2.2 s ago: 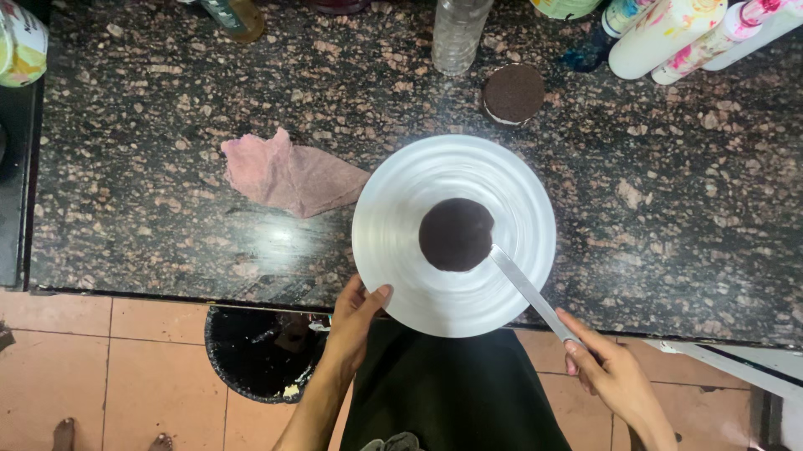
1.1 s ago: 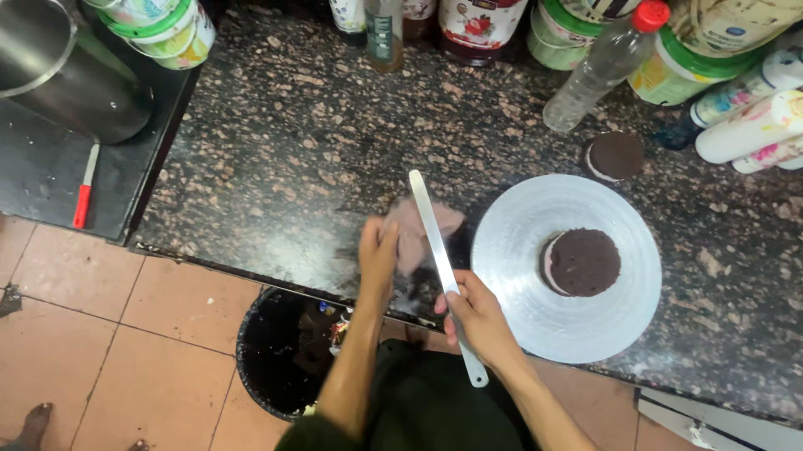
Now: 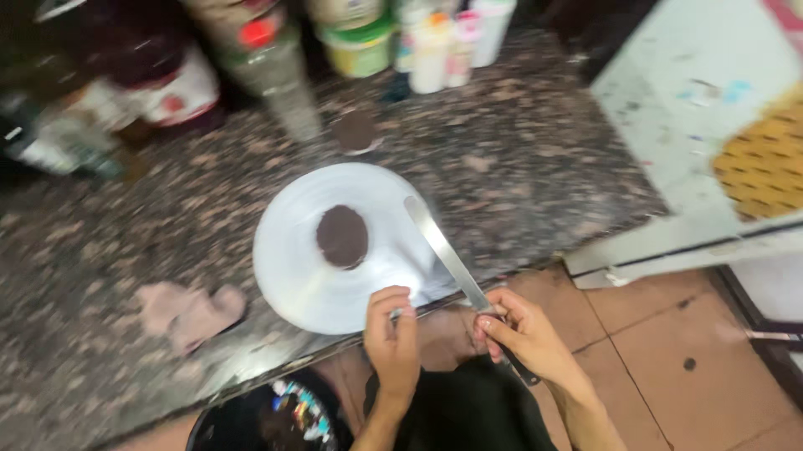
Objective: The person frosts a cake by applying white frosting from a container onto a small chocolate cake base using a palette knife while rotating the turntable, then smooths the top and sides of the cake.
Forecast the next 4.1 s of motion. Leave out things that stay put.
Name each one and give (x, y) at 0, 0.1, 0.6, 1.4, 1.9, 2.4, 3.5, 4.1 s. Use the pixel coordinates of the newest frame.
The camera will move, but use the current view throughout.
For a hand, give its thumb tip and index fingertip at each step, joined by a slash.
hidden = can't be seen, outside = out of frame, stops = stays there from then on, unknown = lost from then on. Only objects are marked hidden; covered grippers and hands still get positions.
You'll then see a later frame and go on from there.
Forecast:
metal palette knife: (469, 288) (534, 281) outside outside outside outside outside outside
white frosting tub: hidden hidden hidden hidden outside outside outside (791, 313)
glass fridge door: (703, 254) (703, 254) (703, 254) outside outside outside stops
left hand: (409, 310)/(407, 304) (490, 296)/(490, 290) outside outside outside outside outside (680, 315)/(663, 321)
right hand: (481, 319)/(477, 313) (542, 316)/(540, 311) outside outside outside outside outside outside/(794, 262)

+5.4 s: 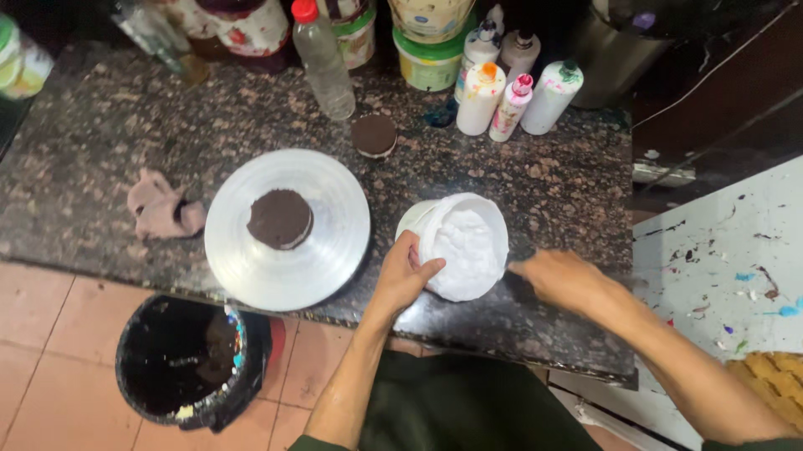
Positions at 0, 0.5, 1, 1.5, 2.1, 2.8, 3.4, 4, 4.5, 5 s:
metal palette knife: (527, 266) (535, 240) (504, 282) (527, 281) (542, 266) (572, 265) (513, 298) (517, 289) (535, 261) (547, 241)
white frosting tub: (457, 246) (456, 222) (465, 221) (465, 218) (474, 230) (490, 252) (472, 214) (471, 214) (478, 225) (479, 238)
left hand: (444, 263)/(425, 253) (443, 254)/(423, 246) (453, 253)/(430, 246) (453, 252)/(430, 244) (452, 251)/(436, 244) (463, 257)/(455, 245) (462, 252)/(443, 237) (459, 248)/(440, 235) (469, 258)/(450, 244) (471, 258)/(455, 247)
right hand: (541, 269)/(518, 264) (529, 269)/(513, 260) (502, 271)/(499, 269) (534, 308)/(534, 287) (545, 271)/(524, 262) (561, 270)/(561, 268) (524, 290)/(526, 281) (523, 287)/(524, 280) (529, 269)/(529, 269) (523, 253)/(505, 227)

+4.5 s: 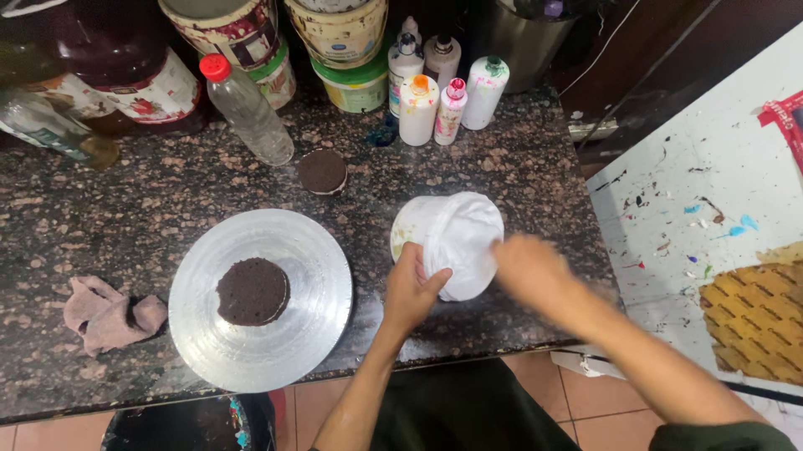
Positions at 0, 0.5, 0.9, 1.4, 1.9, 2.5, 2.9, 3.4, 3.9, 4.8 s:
metal palette knife: (508, 253) (517, 236) (533, 287) (529, 280) (523, 264) (569, 255) (517, 279) (500, 311) (528, 304) (505, 298)
left hand: (446, 269)/(423, 260) (448, 269)/(429, 263) (433, 272)/(417, 266) (416, 264)/(407, 266) (418, 265)/(409, 265) (434, 271)/(418, 264) (435, 269)/(416, 266) (416, 268)/(402, 264) (422, 274)/(408, 268) (400, 264)/(395, 272)
right hand: (505, 263)/(505, 261) (498, 253)/(474, 232) (517, 289)/(513, 294) (542, 300)/(504, 268) (524, 259)/(531, 278) (613, 281)/(583, 250) (531, 297)/(502, 270) (507, 314)/(484, 297) (578, 318)/(532, 299) (516, 314)/(494, 287)

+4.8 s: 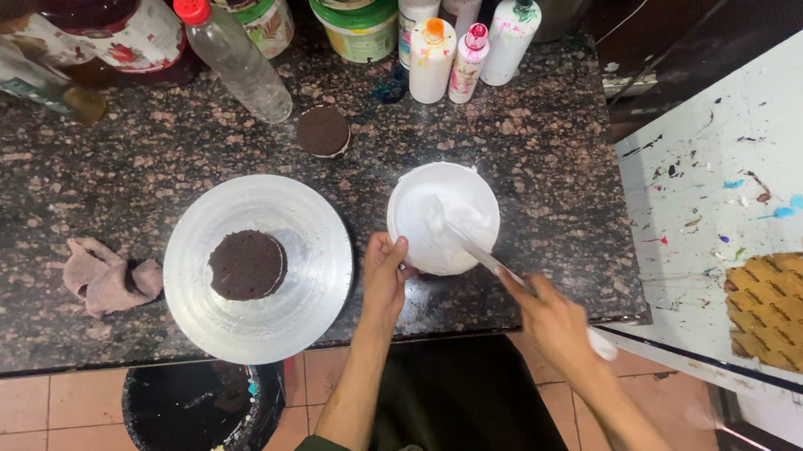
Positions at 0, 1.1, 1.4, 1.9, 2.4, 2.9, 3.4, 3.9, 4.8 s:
metal palette knife: (514, 279) (530, 272) (486, 270) (493, 284) (106, 330) (101, 304) (97, 340) (298, 270) (520, 283)
pink cloth: (109, 277) (109, 277) (109, 277) (109, 277) (43, 273) (102, 305) (34, 257) (111, 259) (111, 259)
white frosting tub: (443, 218) (445, 225) (445, 220) (445, 220) (445, 220) (445, 220) (445, 220) (445, 220) (462, 212)
left hand: (404, 238)/(399, 246) (407, 255)/(406, 255) (417, 286)/(411, 283) (315, 336)/(309, 329) (106, 277)/(55, 257) (82, 311)/(69, 289) outside (178, 318)/(190, 303) (433, 237)/(418, 224)
right hand: (525, 297)/(503, 268) (563, 304)/(550, 294) (505, 298)/(493, 271) (504, 321)/(492, 300) (117, 348)/(116, 366) (118, 324)/(128, 336) (112, 362)/(128, 377) (295, 307)/(301, 273) (547, 306)/(525, 275)

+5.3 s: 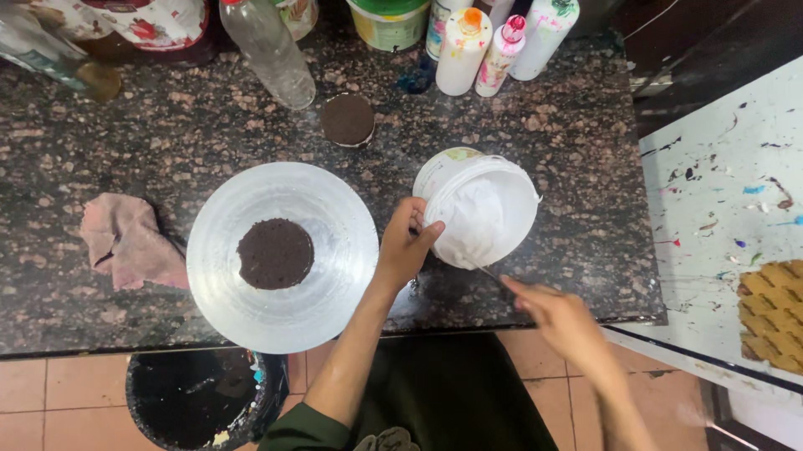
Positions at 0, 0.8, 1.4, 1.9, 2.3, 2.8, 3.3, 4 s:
metal palette knife: (508, 286) (502, 284) (500, 309) (511, 288) (511, 297) (353, 245) (336, 253) (548, 322)
white frosting tub: (478, 208) (476, 210) (476, 212) (484, 219) (456, 204) (432, 217) (432, 217) (496, 211)
left hand: (442, 224)/(432, 211) (441, 226)/(432, 216) (440, 221)/(433, 219) (453, 234)/(444, 231) (415, 223)/(414, 228) (413, 291)/(419, 282) (407, 292)/(413, 283) (462, 236)/(446, 228)
right hand: (523, 300)/(503, 272) (520, 296)/(498, 266) (496, 309)/(483, 283) (526, 303)/(509, 275) (509, 300)/(495, 274) (381, 267)/(353, 240) (384, 266)/(348, 236) (571, 352)/(562, 317)

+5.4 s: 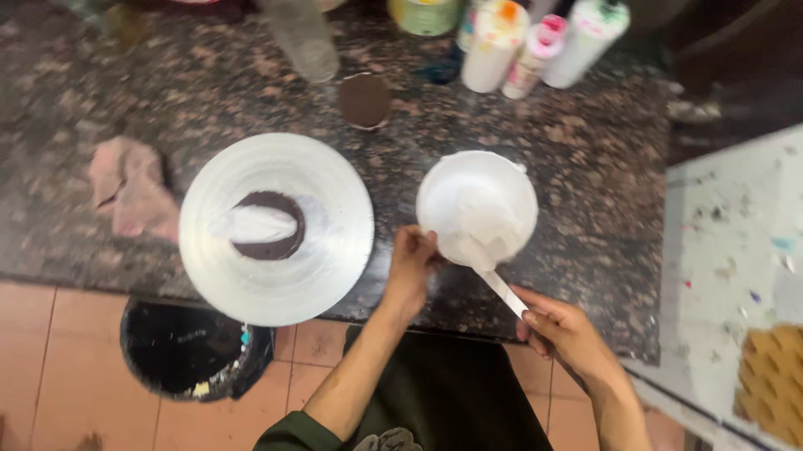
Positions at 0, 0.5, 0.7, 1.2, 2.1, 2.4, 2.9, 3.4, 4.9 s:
metal palette knife: (521, 309) (404, 270) (318, 235) (286, 276) (315, 283) (321, 279) (303, 310) (290, 307) (304, 313)
small round chocolate cake: (267, 225) (267, 225) (267, 225) (301, 232) (290, 232) stops
white frosting tub: (477, 208) (452, 209) stops
left hand: (432, 232)/(430, 232) (305, 308)/(304, 305) (173, 267)/(173, 267) (180, 216)/(169, 184) (177, 260)/(169, 222) (178, 280)/(182, 263) (190, 291)/(195, 279) (184, 298)/(185, 278) (195, 306)/(196, 290)
right hand: (526, 316)/(509, 292) (411, 273)/(399, 250) (336, 269)/(317, 235) (296, 302)/(271, 262) (317, 319)/(293, 269) (318, 321)/(295, 264) (308, 329)/(278, 289) (296, 320)/(283, 279) (308, 329)/(278, 289)

